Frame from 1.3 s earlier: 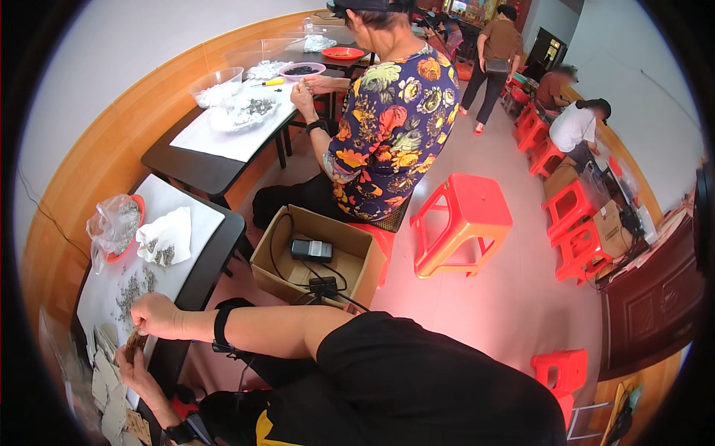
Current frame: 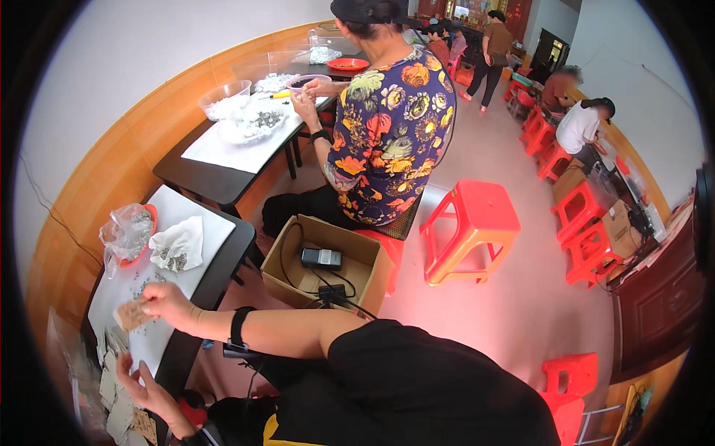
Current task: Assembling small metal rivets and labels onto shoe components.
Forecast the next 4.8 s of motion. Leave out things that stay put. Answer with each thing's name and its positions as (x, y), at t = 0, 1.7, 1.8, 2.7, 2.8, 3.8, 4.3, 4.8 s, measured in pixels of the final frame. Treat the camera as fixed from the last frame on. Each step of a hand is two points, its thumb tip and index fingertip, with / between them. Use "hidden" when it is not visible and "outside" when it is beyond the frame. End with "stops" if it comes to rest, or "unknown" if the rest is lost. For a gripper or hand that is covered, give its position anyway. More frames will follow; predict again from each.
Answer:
brown printed label with grey back: (133, 314) (132, 341) (138, 340) (155, 361) (154, 361) (157, 360) stops
left hand: (136, 362)/(128, 356) (181, 374)/(186, 368) (167, 380)/(169, 372) (155, 371)/(136, 352) (156, 370)/(136, 352) (157, 370)/(140, 354) stops
right hand: (145, 314)/(148, 309) (141, 342)/(138, 340) (145, 335)/(145, 335) (157, 349)/(151, 345) (156, 350)/(150, 345) (160, 345)/(152, 337) (163, 344)/(153, 335) (174, 355)/(149, 336)

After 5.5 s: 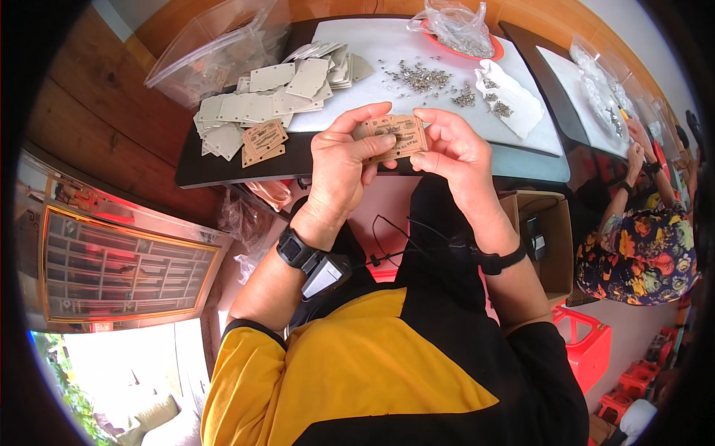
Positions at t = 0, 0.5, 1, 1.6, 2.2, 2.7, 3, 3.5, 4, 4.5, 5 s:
brown printed label with grey back: (393, 137) (398, 137) (401, 141) (424, 117) (395, 137) (418, 134) (413, 137) (365, 129) (369, 131) stops
left hand: (389, 139)/(385, 109) (394, 137)/(386, 114) (395, 142)/(390, 116) (386, 139)/(370, 109) (380, 142)/(380, 123) (406, 140)/(406, 123) (408, 135)/(408, 123) (356, 125)/(360, 118) (363, 130)/(367, 120) stops
right hand: (418, 156)/(417, 114) (421, 154)/(421, 114) (427, 147)/(425, 118) (446, 135)/(451, 124) (421, 146)/(428, 137) (429, 120)/(426, 115) (425, 124)/(422, 120) (414, 100)/(415, 98) (409, 96)/(410, 97) (380, 118)/(382, 115) (385, 118)/(385, 114)

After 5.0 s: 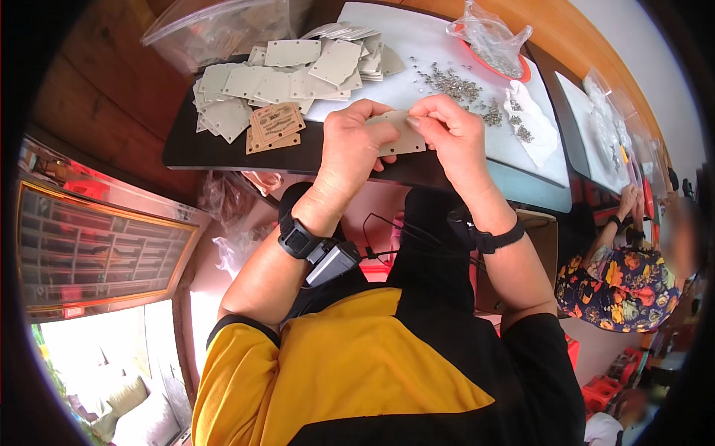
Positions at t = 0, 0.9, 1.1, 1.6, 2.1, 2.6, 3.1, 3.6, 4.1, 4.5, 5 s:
brown printed label with grey back: (398, 133) (396, 138) (397, 139) (426, 123) (428, 123) (434, 122) (426, 126) (411, 129) stops
left hand: (395, 131)/(394, 119) (396, 139)/(396, 126) (398, 140)/(398, 125) (429, 125)/(428, 108) (432, 128)/(432, 111) (425, 120)/(423, 108) (413, 124)/(415, 113) (393, 123)/(395, 107) (396, 124)/(396, 108) stops
right hand: (415, 122)/(416, 118) (413, 123)/(419, 125) (414, 124)/(419, 125) (445, 111)/(452, 111) (452, 108)/(453, 106) (456, 110)/(453, 106) (447, 117)/(444, 113) (460, 107)/(460, 101) (444, 104)/(448, 101) (420, 115)/(427, 113) (417, 118)/(422, 114)

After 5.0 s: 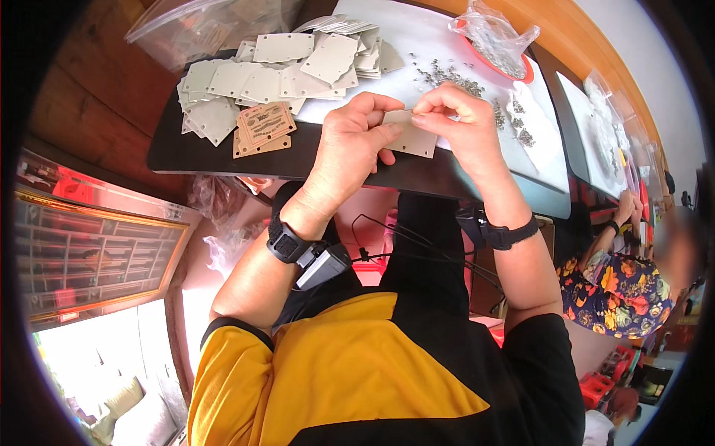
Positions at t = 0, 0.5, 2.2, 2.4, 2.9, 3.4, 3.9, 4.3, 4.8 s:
brown printed label with grey back: (409, 133) (410, 133) (423, 141) (432, 142) (424, 153) stops
left hand: (397, 130)/(397, 110) (398, 129)/(398, 111) (402, 135)/(403, 123) (412, 136)/(413, 127) (403, 141)/(404, 126) (408, 144)/(408, 128) (406, 143)/(407, 129) (404, 143)/(405, 126) (401, 141)/(401, 126)
right hand: (417, 120)/(422, 115) (419, 120)/(424, 114) (434, 127)/(430, 119) (442, 130)/(437, 119) (435, 81)/(440, 79) (418, 83)/(427, 79) (438, 97)/(451, 95) (455, 107)/(459, 106) (447, 109)/(450, 105)

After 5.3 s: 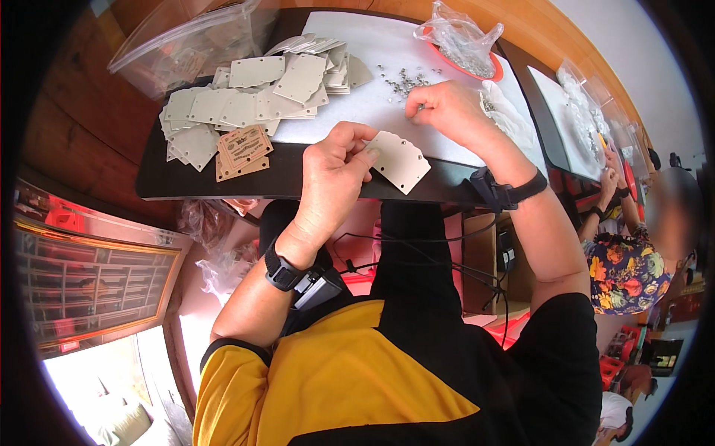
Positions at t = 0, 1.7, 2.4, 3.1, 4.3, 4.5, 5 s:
brown printed label with grey back: (398, 161) (402, 159) (403, 162) (403, 161) (396, 170) (419, 143) (406, 165)
left hand: (374, 154)/(375, 138) (384, 144)/(385, 131) (389, 151)/(386, 117) (389, 151)/(387, 121) (381, 154)/(375, 122) (422, 200)/(438, 168) (387, 158)/(380, 146)
right hand: (417, 116)/(415, 112) (395, 136)/(400, 131) (394, 140)/(400, 136) (392, 135)/(392, 128) (395, 138)/(388, 133) (423, 129)/(417, 127) (429, 152)/(426, 159)

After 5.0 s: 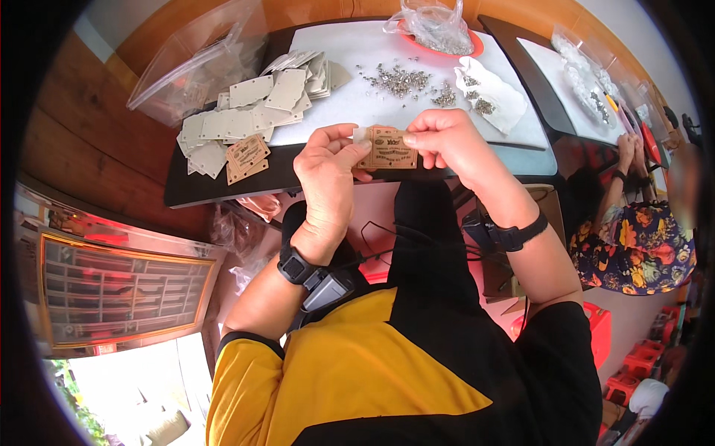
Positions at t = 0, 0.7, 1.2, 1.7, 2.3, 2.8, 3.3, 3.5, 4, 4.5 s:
brown printed label with grey back: (387, 148) (399, 161) stops
left hand: (366, 144)/(360, 135) (402, 186)/(408, 164) (406, 183)/(413, 164) (407, 179)/(412, 161) (408, 178)/(412, 162) (408, 177)/(411, 160) (410, 176)/(410, 162) (411, 178)/(413, 159) (407, 175)/(408, 160) (405, 182)/(406, 165)
right hand: (406, 133)/(407, 141) (427, 98)/(428, 96) (400, 96)/(389, 83) (431, 103)/(420, 90) (407, 115)/(392, 95) (425, 114)/(414, 94) (406, 124)/(394, 103) (416, 132)/(401, 110) (419, 116)/(414, 112) (412, 115)/(408, 116)

